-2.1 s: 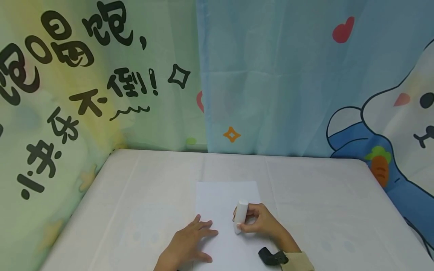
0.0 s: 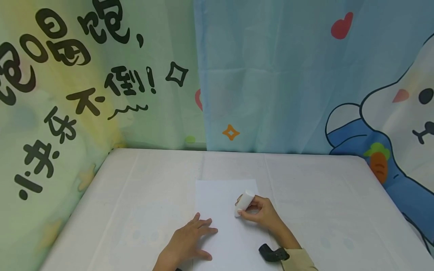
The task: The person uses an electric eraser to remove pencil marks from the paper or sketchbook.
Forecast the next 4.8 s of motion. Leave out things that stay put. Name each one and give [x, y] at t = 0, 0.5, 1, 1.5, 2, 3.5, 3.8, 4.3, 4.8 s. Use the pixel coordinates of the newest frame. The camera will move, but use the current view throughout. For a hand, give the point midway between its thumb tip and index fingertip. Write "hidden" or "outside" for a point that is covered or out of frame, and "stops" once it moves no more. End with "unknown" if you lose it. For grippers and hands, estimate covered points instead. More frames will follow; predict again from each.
white electric eraser: [244, 202] [243, 206] [242, 208] [251, 194] stops
right hand: [251, 202] [250, 205] [250, 208] [256, 193] stops

